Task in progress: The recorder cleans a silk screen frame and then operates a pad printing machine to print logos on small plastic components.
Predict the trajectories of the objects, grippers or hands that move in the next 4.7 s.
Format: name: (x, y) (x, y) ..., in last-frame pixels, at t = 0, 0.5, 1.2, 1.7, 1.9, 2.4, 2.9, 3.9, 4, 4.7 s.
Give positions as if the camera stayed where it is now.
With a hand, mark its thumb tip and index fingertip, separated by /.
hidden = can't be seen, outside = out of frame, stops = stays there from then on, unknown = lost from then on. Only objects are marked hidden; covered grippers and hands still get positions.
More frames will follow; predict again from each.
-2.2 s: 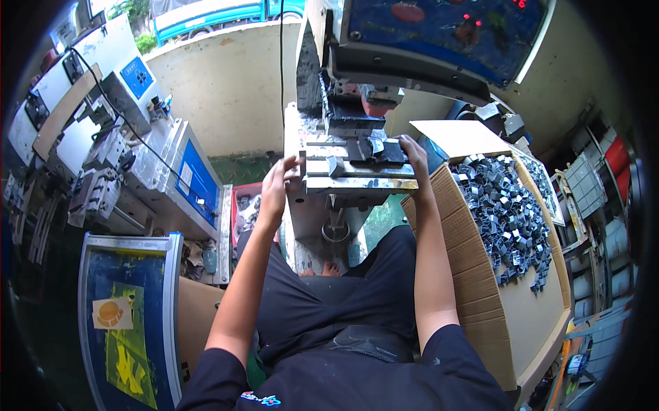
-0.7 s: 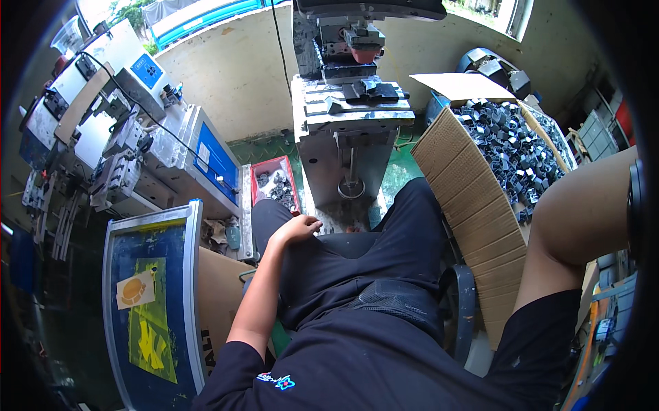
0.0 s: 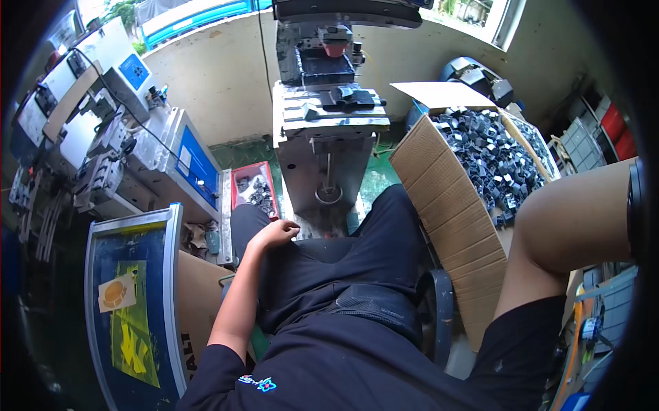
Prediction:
small gray plastic component: (341, 94) (341, 94) (341, 94) (341, 94) (341, 94) (340, 96) (339, 97) (300, 306) (298, 307) (315, 327)
small gray plastic component: (310, 111) (310, 111) (310, 111) (310, 111) (310, 111) (335, 93) (359, 95) (344, 100) stops
left hand: (297, 247)/(297, 245) (301, 238)/(300, 235) (301, 236)/(301, 232) (294, 211)/(295, 214) (272, 178)/(280, 181) (297, 97)/(298, 103) (351, 103)/(340, 86) (288, 314)/(325, 284) (287, 315)/(323, 285) (283, 338)/(334, 304)
right hand: outside outside outside outside (366, 74)/(375, 52) (333, 105)/(336, 83) (367, 95)/(369, 87) (347, 105)/(354, 98) (347, 108)/(352, 97) (354, 140)/(358, 117)

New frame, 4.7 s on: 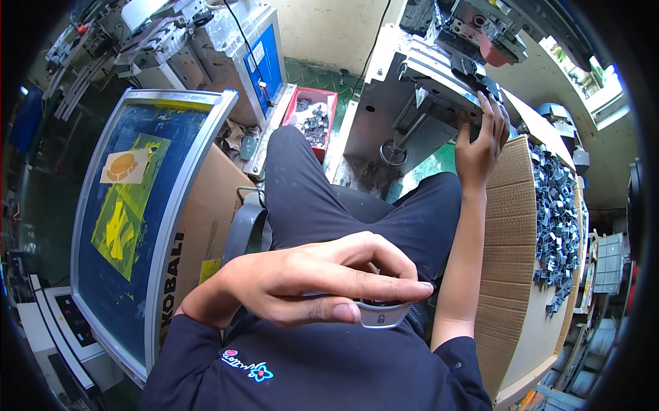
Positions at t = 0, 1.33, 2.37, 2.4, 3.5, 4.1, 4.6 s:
aluminium silk screen frame with blue mesh: (139, 206) (139, 206) (139, 206) (139, 206) (127, 213) (137, 206) (144, 187)
small gray plastic component: (382, 313) (205, 111) hidden hidden hidden hidden hidden
left hand: (352, 325)/(413, 291) (210, 111)/(208, 110) (311, 156)/(307, 143) (317, 168)/(314, 154) (212, 163)/(191, 147) (225, 138)/(209, 132) (258, 133)/(248, 120)

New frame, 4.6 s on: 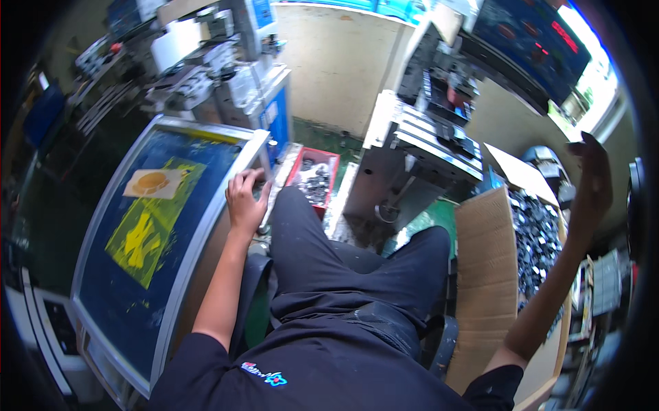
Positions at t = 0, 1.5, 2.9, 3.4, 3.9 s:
small gray plastic component: (452, 135) (452, 135) (445, 130) (407, 130) (240, 150)
small gray plastic component: hidden (531, 215) (463, 137) (448, 132) (448, 135)
left hand: (269, 187)/(261, 174) (353, 209)/(354, 224) (455, 141)/(447, 123) (406, 139)/(401, 124) (245, 153)/(237, 147)
right hand: (589, 154)/(584, 138) (526, 218)/(532, 213) (471, 143)/(472, 136) (460, 136)/(459, 129) (449, 161)/(461, 145)

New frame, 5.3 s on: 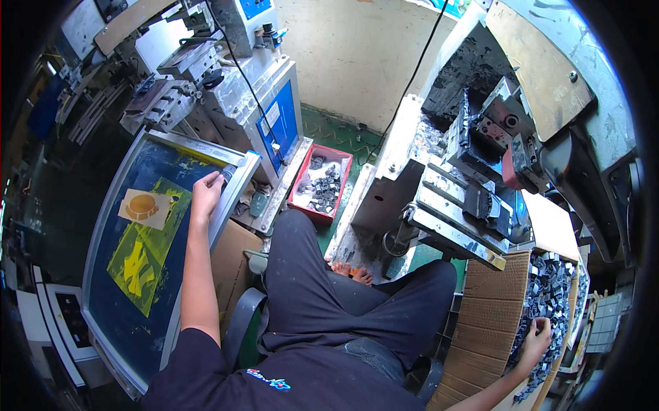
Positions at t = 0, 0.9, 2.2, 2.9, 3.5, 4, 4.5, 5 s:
small gray plastic component: (486, 203) (486, 203) (404, 215) (199, 195) (218, 182) (223, 183) hidden hidden
small gray plastic component: hidden (530, 325) (495, 200) (488, 205) stops
left hand: (221, 175)/(218, 171) (301, 163)/(304, 149) (407, 234)/(408, 201) (206, 191)/(200, 185) (227, 180)/(219, 176) (220, 180)/(215, 173) (214, 182)/(205, 170) (396, 194)/(401, 170)
right hand: (535, 323)/(538, 322) (527, 325)/(535, 320) (493, 217)/(503, 196) (498, 221)/(503, 199) (554, 320)/(559, 309) (530, 336)/(541, 330) (534, 338)/(545, 329) (546, 332)/(552, 328)

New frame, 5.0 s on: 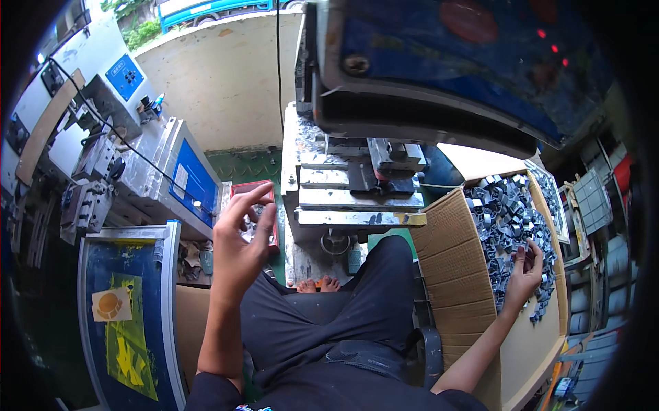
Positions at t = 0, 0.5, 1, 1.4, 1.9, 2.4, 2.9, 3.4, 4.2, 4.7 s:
small gray plastic component: (381, 173) (378, 176) (255, 209) (140, 294) (148, 286) (154, 271) (156, 269) hidden hidden hidden
small gray plastic component: (527, 250) (438, 188) (383, 168) (382, 168) (384, 172) (384, 172) (384, 172) (384, 172) (375, 174) (369, 175)
small gray plastic component: hidden hidden hidden hidden hidden hidden (520, 263) (517, 262) (450, 200) (411, 184)
left hand: (273, 209)/(270, 187) (382, 186)/(367, 158) (259, 220)/(244, 201) (145, 284)/(138, 282) (153, 278)/(146, 275) (159, 264)/(151, 261) (156, 267)/(151, 261) (147, 276)/(141, 270) (383, 193)/(363, 159) (382, 184)/(361, 159)
right hand: (522, 248)/(526, 241) (441, 194)/(445, 179) (401, 161)/(401, 160) (380, 164)/(384, 159) (429, 198)/(425, 176) (519, 264)/(523, 256) (513, 264)/(518, 262) (513, 260)/(516, 258) (457, 216)/(462, 196) (416, 197)/(419, 178)

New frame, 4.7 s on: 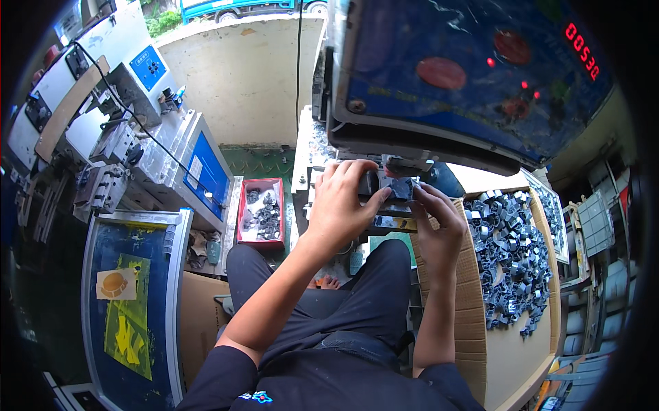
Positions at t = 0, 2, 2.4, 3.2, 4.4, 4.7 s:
small gray plastic component: (375, 182) (170, 260) (170, 259) (167, 247) hidden hidden
small gray plastic component: (414, 193) (381, 180) stops
small gray plastic component: hidden hidden hidden (509, 274) (517, 275) (497, 226)
left hand: (384, 191)/(368, 167) (171, 261)/(165, 258) (168, 257)/(164, 255) (158, 239)/(160, 240) (155, 249)/(156, 247) (287, 208)/(285, 188)
right hand: (415, 205)/(419, 188) (505, 275)/(509, 269) (503, 272)/(506, 268) (502, 271)/(505, 268) (511, 270)/(514, 274) (501, 228)/(500, 220)

